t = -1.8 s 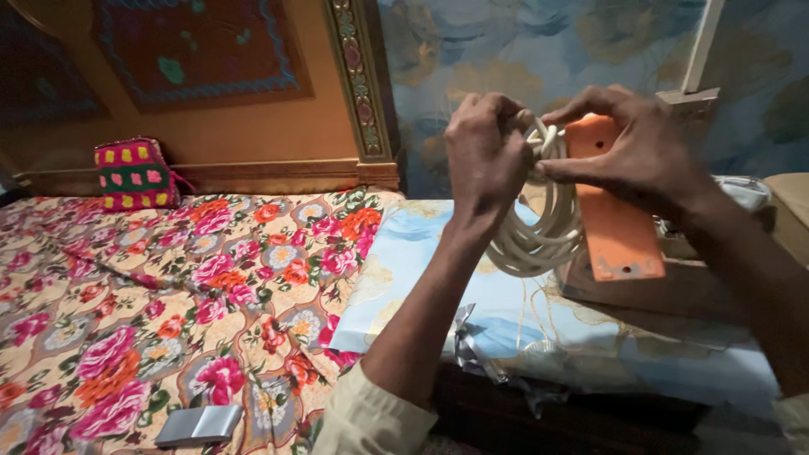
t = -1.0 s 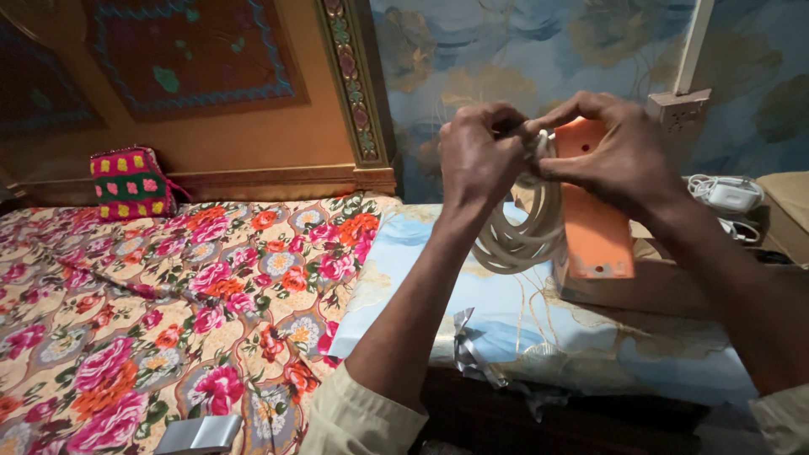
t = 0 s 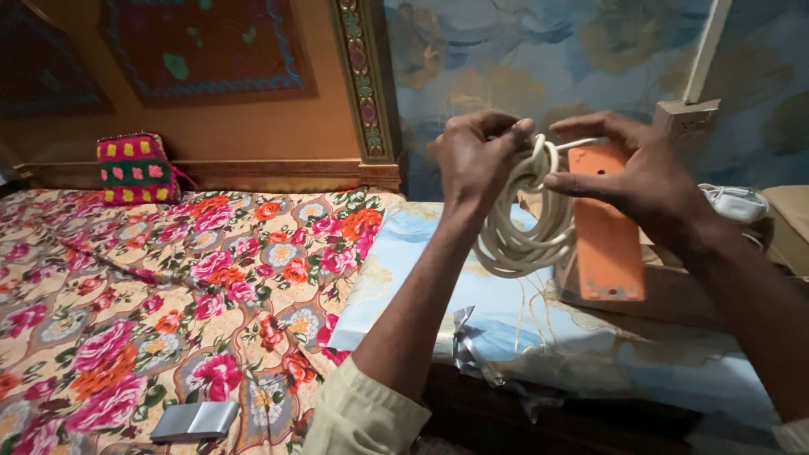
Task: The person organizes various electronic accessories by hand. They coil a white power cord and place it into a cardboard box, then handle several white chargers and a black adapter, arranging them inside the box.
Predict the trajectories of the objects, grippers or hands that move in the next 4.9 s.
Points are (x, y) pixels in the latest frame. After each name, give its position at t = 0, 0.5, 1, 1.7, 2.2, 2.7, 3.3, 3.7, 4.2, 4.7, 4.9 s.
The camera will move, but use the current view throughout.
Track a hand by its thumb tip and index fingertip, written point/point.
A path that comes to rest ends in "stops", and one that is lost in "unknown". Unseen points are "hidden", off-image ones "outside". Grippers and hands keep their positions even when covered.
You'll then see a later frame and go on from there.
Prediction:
orange power strip with coiled white cord: (569, 215) (575, 218) (579, 217) (578, 215) (593, 209) (560, 212) (564, 215) (574, 210) (559, 222) (553, 224) (559, 226)
left hand: (529, 121)/(525, 120) (532, 123)/(530, 120) (530, 110)/(533, 114) (535, 128)/(510, 127) (554, 196)/(554, 186) (534, 197)/(534, 188) (537, 170)/(537, 186) (550, 193)/(547, 205) (527, 220)/(531, 221) (531, 213)/(520, 205) (556, 228)/(545, 207)
right hand: (551, 192)/(560, 137) (563, 168)/(568, 137) (587, 134)/(567, 131) (582, 194)/(588, 176) (606, 188)/(607, 183) (575, 203)/(561, 203) (578, 205)/(569, 211) (586, 201)/(577, 203) (570, 210)/(553, 207) (558, 206)/(554, 212) (567, 204)/(562, 206)

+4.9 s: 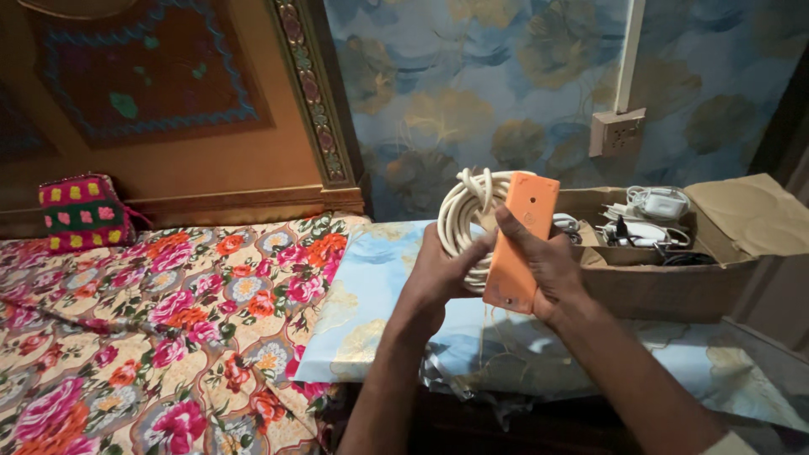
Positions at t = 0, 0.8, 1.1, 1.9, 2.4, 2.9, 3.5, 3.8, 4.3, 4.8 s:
orange power strip with coiled white cord: (498, 235) (493, 210) (501, 182) (516, 181) (518, 179) (509, 181) (526, 196) (527, 198) (529, 208) (546, 211)
open cardboard box: (638, 268) (638, 268) (638, 268) (620, 252) (616, 256) (596, 269) (586, 281) (590, 281) (591, 278) (596, 281)
left hand: (491, 239)/(483, 219) (500, 243)/(476, 200) (506, 217)/(484, 174) (518, 213)/(486, 169) (519, 212)/(486, 163) (505, 214)/(474, 168) (525, 229)/(490, 182) (529, 229)/(494, 186) (531, 234)/(496, 195) (550, 245)/(515, 194)
right hand: (503, 214)/(502, 215) (513, 201)/(488, 206) (579, 161)/(541, 181) (603, 300)/(583, 255) (621, 278)/(592, 258) (595, 318)/(571, 280) (602, 326)/(598, 303) (606, 351)/(569, 311) (543, 344)/(550, 311) (560, 347)/(531, 314)

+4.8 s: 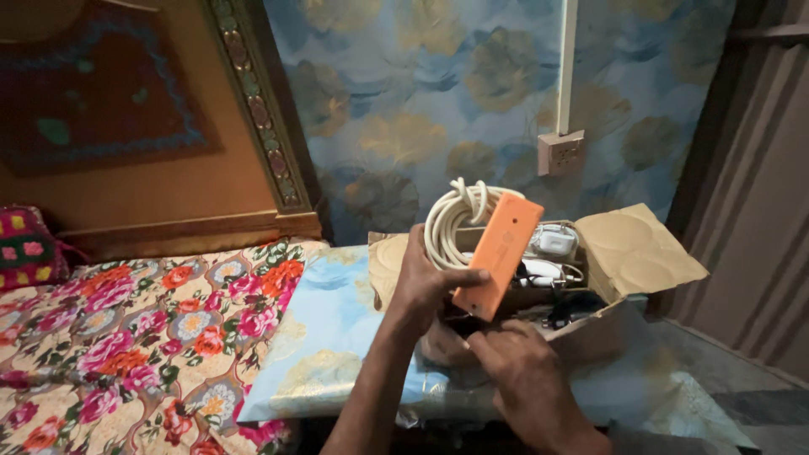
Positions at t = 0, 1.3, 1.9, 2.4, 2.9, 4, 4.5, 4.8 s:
orange power strip with coiled white cord: (483, 243) (523, 255) (512, 250) (511, 250) (512, 249) (553, 281) (557, 298) (549, 301)
open cardboard box: (531, 310) (527, 319) stops
left hand: (488, 276)/(455, 225) (505, 291)/(480, 230) (497, 284)/(469, 230) (499, 288)/(472, 230) (501, 288)/(471, 232) (523, 301)/(525, 270) (537, 342)/(534, 289) (511, 336)/(535, 295)
right hand: (504, 374)/(475, 343) (501, 374)/(477, 344) (578, 298)/(572, 276) (585, 304)/(590, 290) (579, 325)/(589, 290) (598, 280)/(585, 245) (623, 291)/(597, 270) (589, 318)/(592, 284)

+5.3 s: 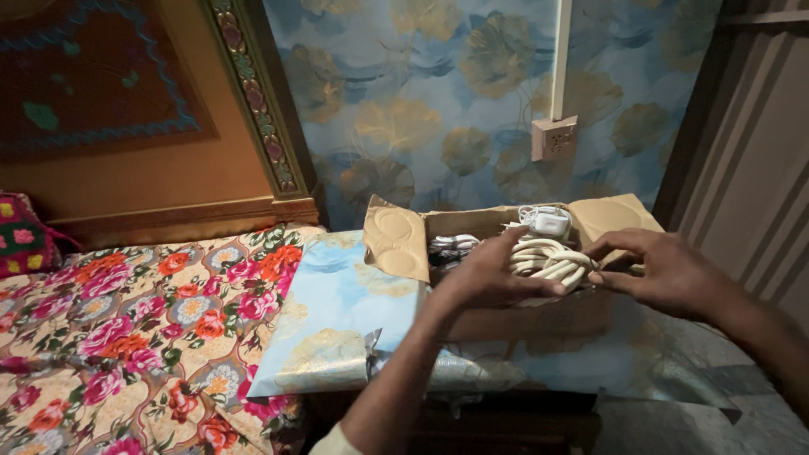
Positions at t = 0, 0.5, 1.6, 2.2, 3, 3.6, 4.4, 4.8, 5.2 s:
orange power strip with coiled white cord: (546, 265) (550, 265) (542, 266) (534, 275) (540, 275) (526, 270) stops
left hand: (556, 297)/(534, 238) (562, 297)/(529, 257) (542, 296)/(516, 247) (539, 291)/(520, 251) (541, 259)/(537, 241) (491, 194)/(488, 187) (484, 206)/(485, 214) (491, 215)/(487, 217) (494, 220)/(490, 221)
right hand: (586, 279)/(590, 259) (589, 289)/(592, 249) (581, 278)/(593, 265) (580, 286)/(587, 278) (557, 251)/(568, 254) (548, 208)/(552, 182) (538, 232)/(543, 206) (539, 235)/(560, 217) (530, 232)/(563, 216)

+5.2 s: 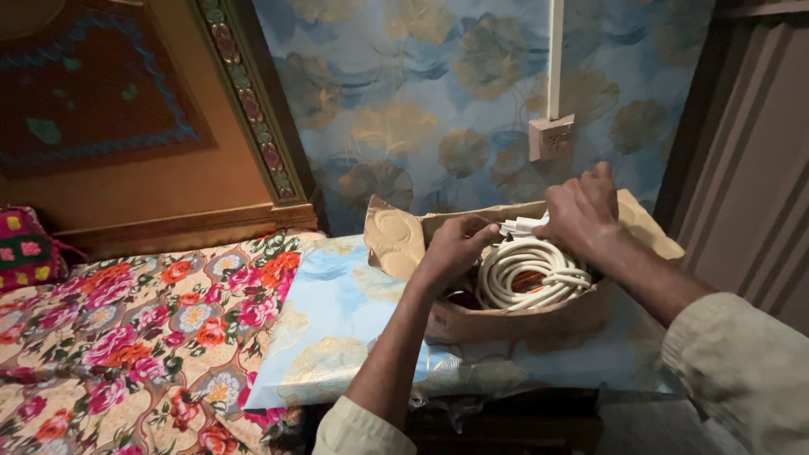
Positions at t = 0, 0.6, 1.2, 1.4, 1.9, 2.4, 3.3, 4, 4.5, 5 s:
left hand: (496, 228)/(492, 228) (499, 225)/(493, 226) (542, 226)/(543, 206) (552, 236)/(547, 208) (542, 214)/(529, 209) (506, 241)/(506, 232) (500, 245)/(499, 234) (500, 231)/(506, 223) (505, 231)/(501, 224) (507, 229)/(508, 217)
right hand: (533, 238)/(568, 221) (545, 218)/(564, 214) (551, 217)/(561, 209) (553, 216)/(561, 203) (540, 232)/(550, 203) (536, 235)/(546, 210) (537, 234)/(542, 211) (538, 236)/(545, 213) (546, 223)/(545, 201) (548, 226)/(551, 204)

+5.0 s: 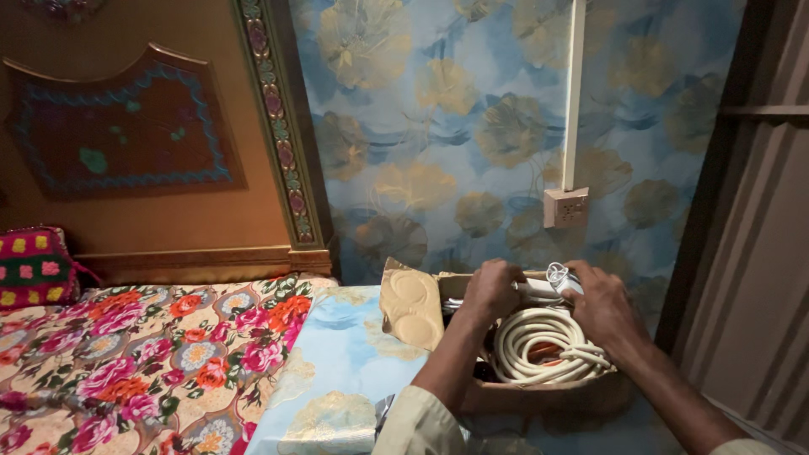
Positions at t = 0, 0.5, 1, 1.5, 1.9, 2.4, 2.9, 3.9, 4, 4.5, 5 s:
white charger wrapped in its cable: (565, 281) (572, 274) (572, 272) (574, 284) (566, 289) (564, 289) (566, 294) stops
left hand: (522, 292)/(523, 280) (507, 294)/(505, 289) (520, 293)/(529, 282) (522, 292)/(532, 285) (521, 292)/(532, 286) (521, 290)/(532, 287) (522, 290)/(525, 287) (520, 288)/(524, 284) (518, 287)/(522, 285) (515, 288)/(520, 284) (527, 296)/(542, 281)
right hand: (563, 293)/(566, 272) (572, 280)/(584, 262) (569, 281)/(585, 262) (560, 283)/(587, 274) (555, 294)/(580, 283) (568, 296)/(570, 280) stops

